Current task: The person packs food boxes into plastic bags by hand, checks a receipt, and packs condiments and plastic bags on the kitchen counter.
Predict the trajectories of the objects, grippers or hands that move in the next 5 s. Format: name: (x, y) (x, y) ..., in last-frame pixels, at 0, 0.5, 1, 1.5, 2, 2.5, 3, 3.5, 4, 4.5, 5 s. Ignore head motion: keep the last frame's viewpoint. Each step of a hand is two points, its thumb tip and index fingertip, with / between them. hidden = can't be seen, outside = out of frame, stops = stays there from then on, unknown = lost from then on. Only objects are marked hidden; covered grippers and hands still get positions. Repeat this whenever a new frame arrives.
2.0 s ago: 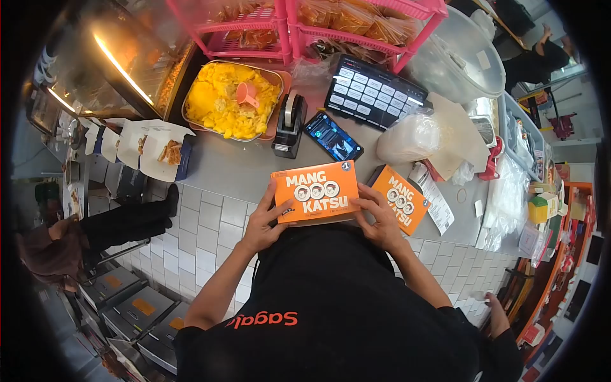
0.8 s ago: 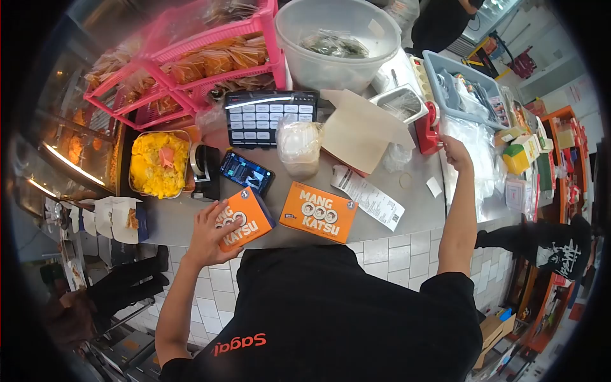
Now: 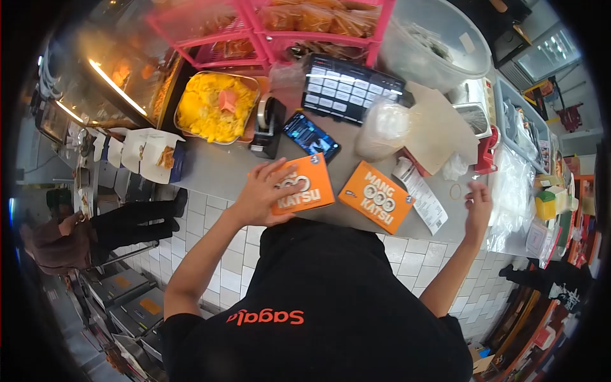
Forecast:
orange Mang Katsu food box: (299, 184) (300, 185) (304, 183) (294, 179) (289, 180) stops
large clear plastic carrier bag: hidden hidden hidden hidden hidden (508, 201) (506, 217) (528, 240) (522, 222) (483, 228) (474, 235)
small clear plastic bag: hidden hidden hidden hidden hidden hidden hidden (481, 245) (452, 261) (417, 248) (417, 248)
left hand: (290, 213)/(302, 186) (285, 217)/(295, 190) (288, 215)/(292, 206) (294, 213)/(300, 176) (349, 222)/(335, 186) (474, 251)/(481, 231) (489, 256)/(494, 240) (496, 256)/(498, 242) (530, 218)/(528, 211) (476, 243)/(480, 234) (453, 220)/(461, 215)
right hand: (474, 184)/(470, 183) (300, 212)/(314, 198) (305, 211)/(320, 201) (375, 220)/(392, 186) (429, 223)/(430, 208) (508, 205)/(506, 202) (500, 234)/(508, 227) (542, 241)/(540, 242) (553, 237)/(554, 229) (443, 272)/(438, 274) (412, 252)/(423, 260)

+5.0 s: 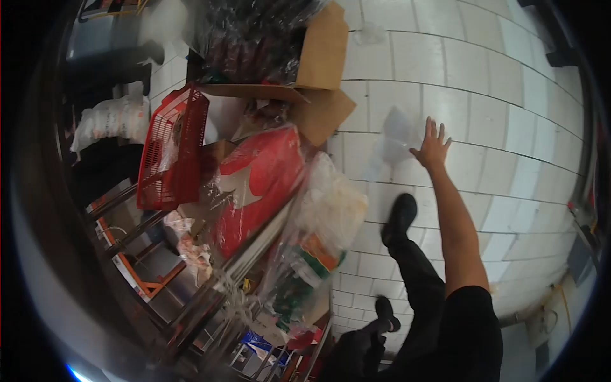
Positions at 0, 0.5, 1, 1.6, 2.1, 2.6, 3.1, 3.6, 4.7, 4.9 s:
small clear plastic bag: (396, 137) (446, 238) (32, 180) stops
left hand: (212, 351)/(193, 352) outside outside unknown
right hand: (414, 150)/(430, 117) (480, 245)/(484, 229) unknown

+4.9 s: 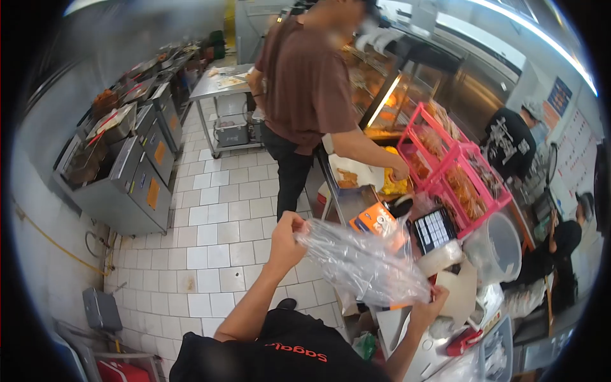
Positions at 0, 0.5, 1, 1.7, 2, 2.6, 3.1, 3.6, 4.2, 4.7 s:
orange Mang Katsu food box: (378, 224) (378, 224) (378, 224) (378, 224) (378, 224) (378, 224) (378, 224) (378, 224) (428, 216) (408, 292)
orange Mang Katsu food box: (399, 281) (399, 281) (399, 281) (399, 281) (399, 281) (432, 314) (429, 278) (411, 282) (411, 285) hidden
large clear plastic carrier bag: (363, 265) (376, 268) (388, 299) (382, 315) (341, 289) (416, 260) (414, 281) (412, 276) (411, 283) (417, 281)
left hand: (311, 228)/(304, 233) (297, 221)/(289, 216) (366, 273)/(364, 267) (340, 275)/(353, 267) (315, 261)/(324, 230) (408, 232)/(424, 235) (417, 254)/(425, 248) (402, 270)/(412, 245) (391, 267)/(398, 246) (399, 267)/(411, 243)
right hand: (421, 293)/(431, 288) (446, 307)/(447, 314) (413, 318)/(426, 306) (402, 344)/(413, 334) (414, 308)/(425, 295) (427, 315)/(459, 299) (410, 286)/(450, 276) (413, 285)/(411, 266) (429, 230)/(452, 192) (404, 303)/(420, 267)

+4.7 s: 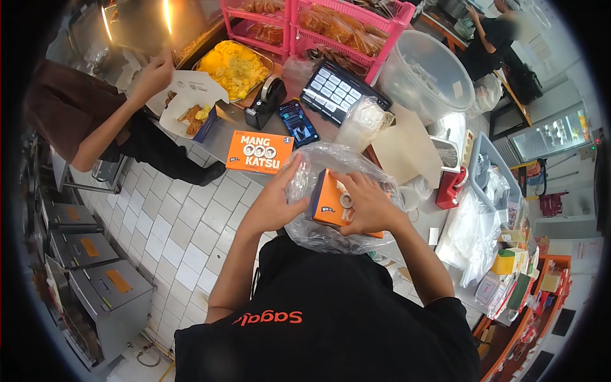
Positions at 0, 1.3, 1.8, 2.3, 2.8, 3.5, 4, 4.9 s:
orange Mang Katsu food box: (346, 202) (379, 204) (382, 206) (382, 215) (352, 193) (364, 213) (351, 210) (348, 219)
orange Mang Katsu food box: hidden (326, 195) (326, 193) (320, 192) (326, 208) (301, 193) (312, 196) (296, 204)
large clear plastic carrier bag: (342, 201) (352, 200) (358, 199) (354, 210) (345, 211) (340, 210) (346, 209) (341, 219)
left hand: (306, 201)/(300, 156) (291, 180)/(282, 135) (294, 177)/(307, 127) (298, 195)/(319, 144) (288, 191)/(303, 144) (280, 187)/(296, 143) (263, 152)/(276, 96) (297, 275)/(311, 239)
right hand: (346, 228)/(336, 172) (368, 226)/(367, 188) (374, 231)/(381, 188) (367, 205)/(397, 198) (310, 200)/(339, 175) (353, 202)/(382, 188) (384, 241)/(409, 210) (257, 180)/(247, 132)

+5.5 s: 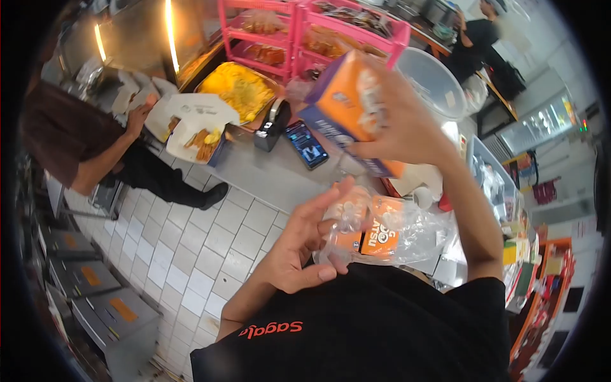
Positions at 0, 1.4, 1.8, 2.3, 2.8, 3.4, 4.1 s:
orange Mang Katsu food box: (348, 220) (357, 195) hidden hidden hidden hidden hidden
orange Mang Katsu food box: (355, 113) (381, 216) (346, 202) stops
large clear plastic carrier bag: (382, 229) (379, 216) (344, 209) (390, 195) stops
white printed receipt: hidden hidden (482, 197) (435, 212) (461, 211) (450, 210) (429, 209)
left hand: (338, 274)/(340, 190) (312, 172)/(326, 84) (332, 151)/(299, 84) (489, 234)/(474, 205) (471, 226)/(464, 212) (464, 215)/(459, 197) (449, 227)/(452, 199)
right hand: (359, 144)/(364, 61) (442, 258)/(450, 217) (496, 225)/(494, 215) (447, 207)/(443, 203) (494, 192)/(490, 189) (490, 200)/(488, 197) (491, 175)/(491, 175)

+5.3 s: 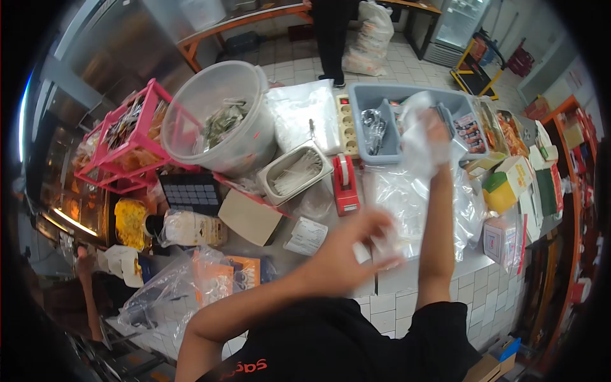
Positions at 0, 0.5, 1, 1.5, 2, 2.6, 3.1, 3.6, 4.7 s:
clear disposable plastic glove: (420, 134) (378, 170) (348, 172) (343, 167) (316, 172) (316, 157) (303, 164) (316, 131) (180, 309)
clear disposable plastic glove: hidden (420, 116) (412, 125) (412, 131) (413, 132) (418, 132) (427, 126) (463, 136) (199, 301)
left hand: (397, 255)/(395, 230) (361, 180)/(360, 166) (340, 163)/(349, 158) (338, 174)/(350, 175) (328, 180)/(317, 162) (312, 155)/(297, 125) (291, 146)/(291, 141) (303, 131)/(298, 131) (165, 336)/(147, 340)
right hand: (412, 122)/(410, 115) (386, 143)/(377, 151) (414, 115)/(422, 112) (413, 116)/(417, 116) (414, 120)/(418, 123) (424, 124)/(430, 130) (450, 121)/(447, 122) (482, 139)/(478, 131) (195, 323)/(175, 310)

